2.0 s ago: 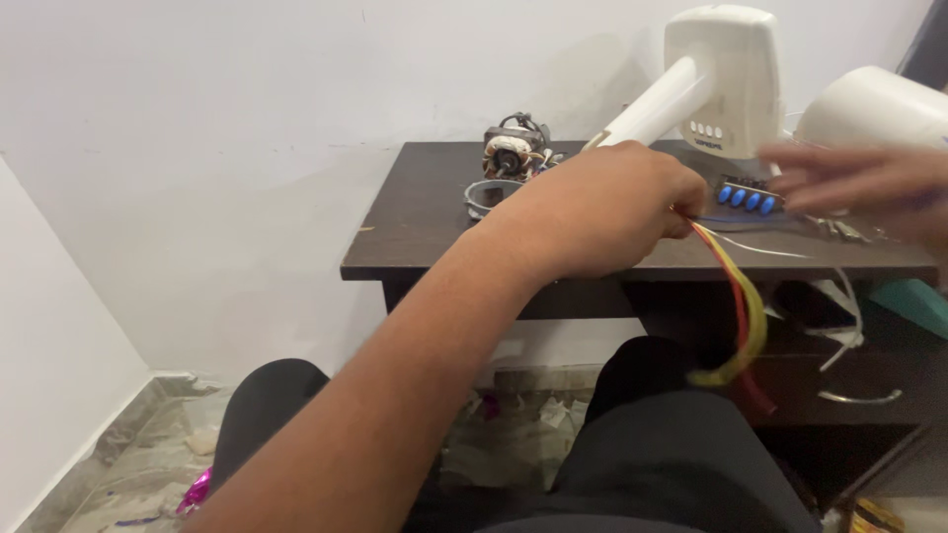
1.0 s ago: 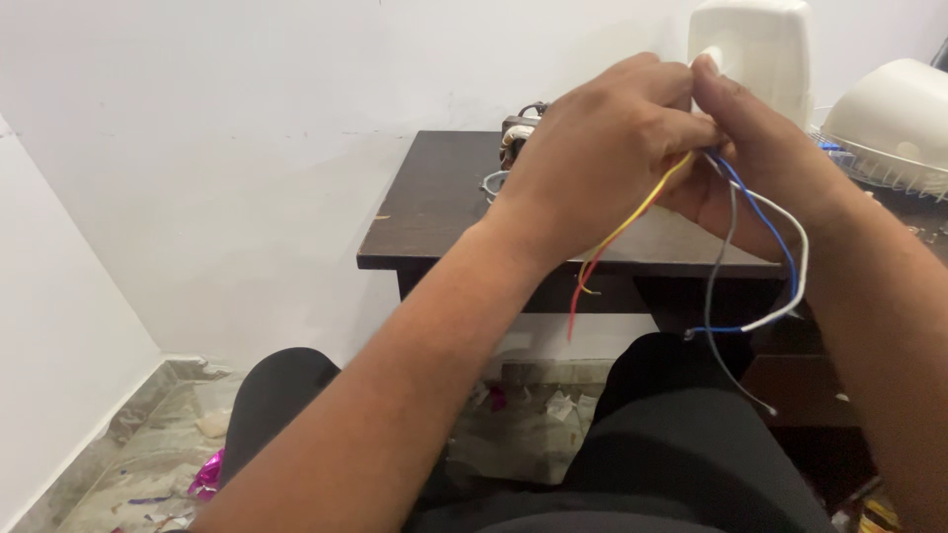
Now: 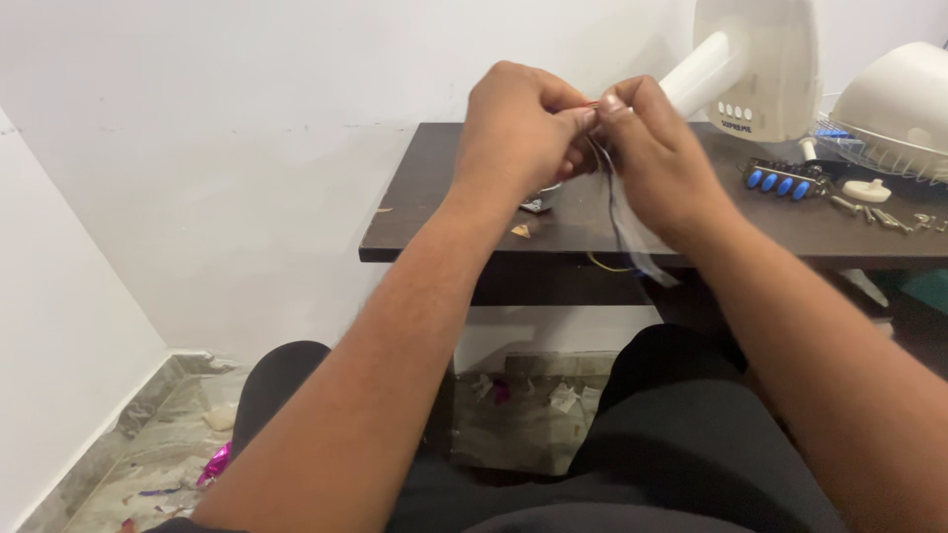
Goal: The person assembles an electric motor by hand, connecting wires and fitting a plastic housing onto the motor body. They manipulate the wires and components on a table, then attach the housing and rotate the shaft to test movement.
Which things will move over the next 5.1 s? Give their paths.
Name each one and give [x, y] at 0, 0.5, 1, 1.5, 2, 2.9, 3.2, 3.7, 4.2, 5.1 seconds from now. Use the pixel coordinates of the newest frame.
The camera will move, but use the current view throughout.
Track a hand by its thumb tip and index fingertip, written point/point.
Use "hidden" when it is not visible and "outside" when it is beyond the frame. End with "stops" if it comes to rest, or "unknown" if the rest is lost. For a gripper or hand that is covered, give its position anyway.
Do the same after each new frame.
electric fan motor: [545, 130] [545, 130] [545, 130] [545, 130] [545, 130] [545, 130] [545, 130] [545, 130] [545, 130] [549, 108]
grey metal motor end cover: [538, 198] [538, 198] [538, 198] [525, 171] [510, 138] [511, 149] [513, 138] [506, 150] [524, 129] [535, 126]
bundle of coloured wires: [609, 170] [578, 120] [621, 82] [597, 105] [577, 119] [570, 130] [559, 141] [628, 104] [639, 93] [578, 159]
left hand: [593, 110]/[595, 116] [559, 89]/[561, 98] [530, 120]/[502, 108] [541, 202]/[501, 123] [529, 182]/[484, 86] [537, 199]/[485, 77] [546, 194]/[482, 68] [534, 197]/[486, 85] [544, 171]/[494, 118] [551, 166]/[497, 125]
right hand: [610, 93]/[590, 117] [568, 130]/[558, 93] [635, 92]/[613, 92] [615, 104]/[595, 125] [587, 121]/[578, 110] [581, 131]/[585, 133] [576, 140]/[579, 140] [638, 97]/[642, 105] [651, 104]/[659, 106] [562, 157]/[582, 153]

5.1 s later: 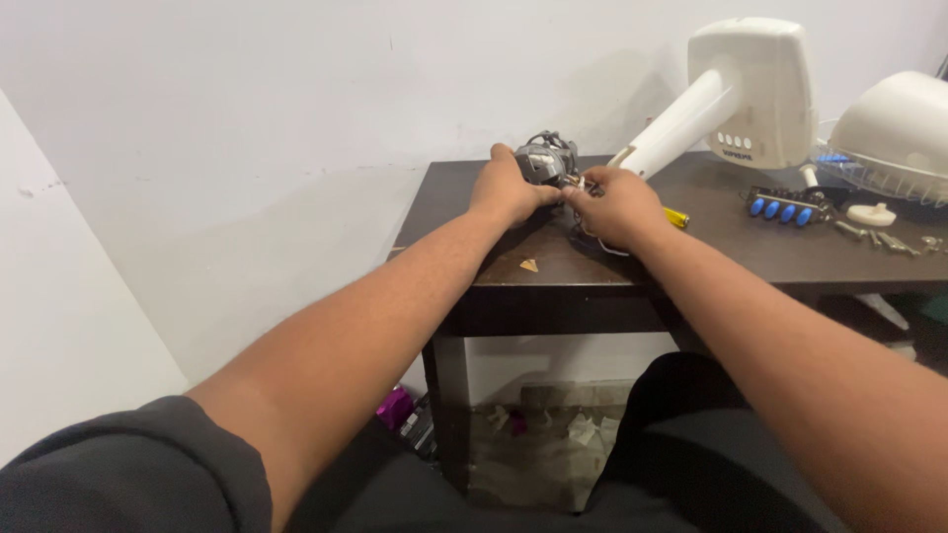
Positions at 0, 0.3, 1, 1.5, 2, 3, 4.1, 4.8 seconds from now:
electric fan motor: [550, 151] [547, 148] [545, 153] [549, 155] [549, 160] [554, 184] [548, 163] [535, 154]
grey metal motor end cover: [539, 164] [538, 164] [541, 169] [540, 171] [544, 143] [558, 156] [568, 140] [567, 147]
bundle of coloured wires: [584, 190] [580, 182] [577, 201] [578, 196] [595, 196] [584, 205] [596, 189] [581, 224]
left hand: [558, 197]/[504, 160] [549, 204]/[515, 151] [550, 206]/[517, 144] [554, 205]/[516, 141] [573, 167]/[518, 128] [552, 132]/[533, 129] [576, 194]/[547, 131] [576, 190]/[547, 141]
right hand: [567, 189]/[587, 183] [574, 179]/[579, 187] [579, 147]/[567, 165] [583, 150]/[578, 160] [604, 143]/[589, 149] [571, 135]/[589, 149] [601, 120]/[574, 137] [556, 154]/[584, 125]

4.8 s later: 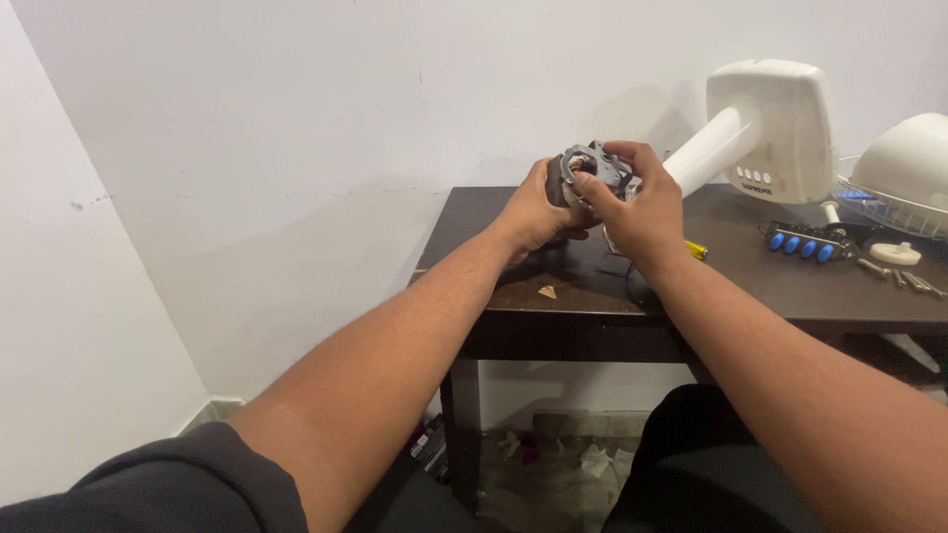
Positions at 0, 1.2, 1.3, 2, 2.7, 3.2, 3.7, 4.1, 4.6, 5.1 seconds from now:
electric fan motor: [563, 181] [553, 173] [552, 174] [543, 173] [542, 175] [542, 177] [541, 177] [540, 179] [543, 176] [548, 177]
grey metal motor end cover: [592, 173] [580, 164] [579, 165] [566, 172] [562, 177] [561, 179] [562, 177] [561, 181] [564, 176] [567, 175]
left hand: [601, 216]/[572, 167] [582, 210]/[553, 160] [577, 202]/[555, 159] [579, 172]/[554, 164] [580, 180]/[550, 166] [580, 180]/[548, 167] [580, 177]/[550, 164] [578, 181]/[545, 165] [574, 171]/[548, 159] [581, 176]/[554, 160]
right hand: [582, 180]/[609, 153] [576, 186]/[609, 156] [573, 189]/[607, 158] [560, 208]/[593, 166] [793, 191]/[793, 186] [911, 235]/[907, 224] outside [901, 199]/[923, 156] [602, 176]/[601, 127] [607, 197]/[626, 138]

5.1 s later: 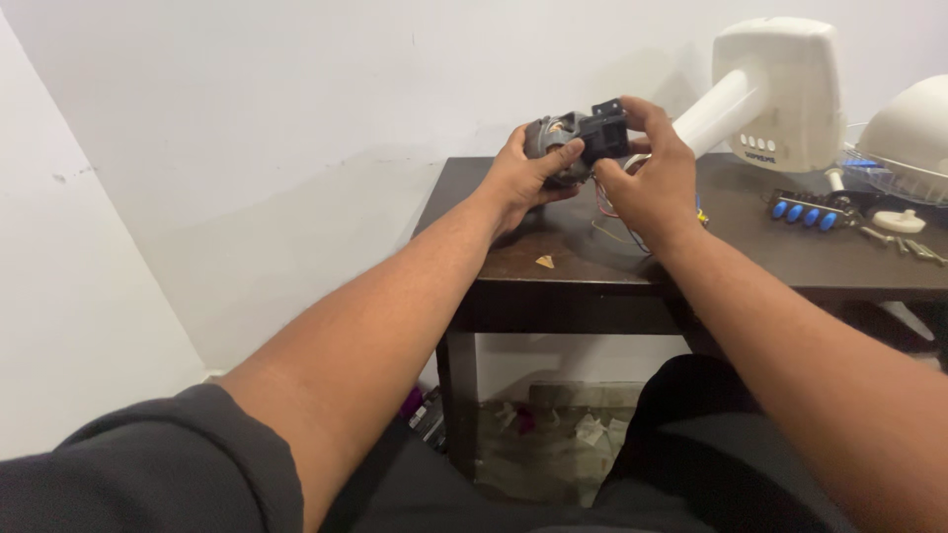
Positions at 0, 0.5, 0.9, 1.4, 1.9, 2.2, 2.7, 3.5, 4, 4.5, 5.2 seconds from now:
grey metal motor end cover: [564, 142] [569, 145] [567, 144] [570, 142] [570, 144] [572, 146] [580, 152] [580, 156] [571, 156] [556, 145] [556, 142]
black plastic housing: [604, 133] [609, 140] [611, 137] [608, 145] [618, 138] [619, 148] [610, 162] [605, 173] [600, 178] [582, 160] [583, 154]
left hand: [579, 142]/[551, 127] [584, 149]/[556, 128] [580, 145]/[551, 128] [582, 153]/[552, 128] [580, 148]/[548, 129] [584, 151]/[553, 130] [594, 168]/[565, 134] [609, 177]/[563, 141] [595, 172]/[555, 136] [581, 148]/[553, 135] [586, 146]/[555, 139]
right hand: [605, 164]/[626, 101] [594, 144]/[631, 109] [612, 157]/[622, 114] [592, 153]/[601, 122] [617, 148]/[651, 101] [643, 114]/[637, 134] [641, 110]/[615, 171] [621, 121]/[614, 173] [633, 121]/[605, 178] [596, 143]/[594, 155] [586, 146]/[597, 143]

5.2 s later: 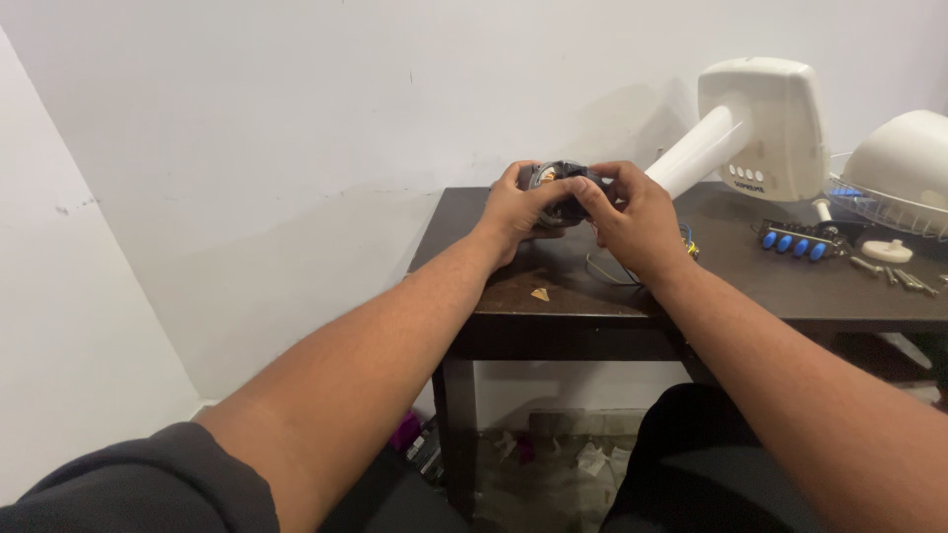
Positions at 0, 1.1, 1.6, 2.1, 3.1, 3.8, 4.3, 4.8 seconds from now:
electric fan motor: [536, 185] [532, 183] [533, 184] [533, 181] [566, 182] [548, 182] [523, 192] [526, 190]
grey metal motor end cover: [550, 178] [546, 177] [545, 180] [555, 189] [581, 210] [572, 200] [545, 195] [547, 188]
black plastic housing: [575, 190] [576, 188] [575, 192] [583, 212] [591, 224] [594, 220] [569, 218] [571, 209]
left hand: [577, 183]/[549, 174] [563, 180]/[548, 171] [564, 187]/[545, 173] [566, 216]/[540, 160] [576, 238]/[593, 174] [574, 234]/[573, 172] [560, 208]/[529, 161] [564, 206]/[527, 165]
right hand: [578, 184]/[588, 179] [551, 214]/[579, 164] [549, 221]/[584, 171] [549, 243]/[600, 160] [573, 246]/[611, 148] [577, 248]/[596, 183] [557, 245]/[596, 184] [560, 242]/[582, 197]

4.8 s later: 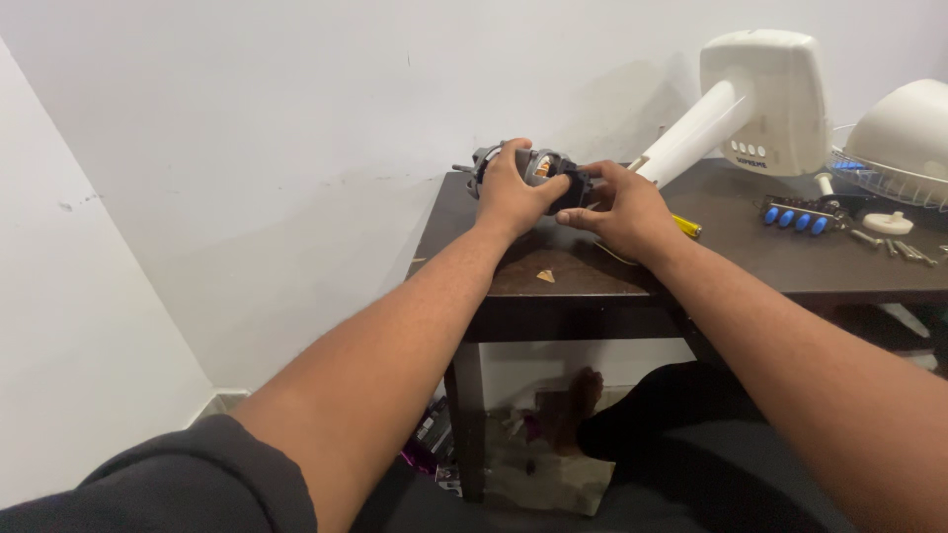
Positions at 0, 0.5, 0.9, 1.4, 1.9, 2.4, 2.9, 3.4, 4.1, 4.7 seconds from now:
grey metal motor end cover: [547, 167] [550, 177] [557, 175] [555, 176] [549, 177] [553, 179] [555, 184] [555, 188] [557, 194] [542, 176]
left hand: [564, 185]/[526, 144] [567, 191]/[531, 150] [573, 195]/[537, 151] [573, 195]/[534, 153] [571, 190]/[531, 156] [552, 174]/[527, 153] [556, 171]/[530, 158] [558, 177]/[520, 170] [544, 163]/[521, 177] [564, 197]/[507, 163]

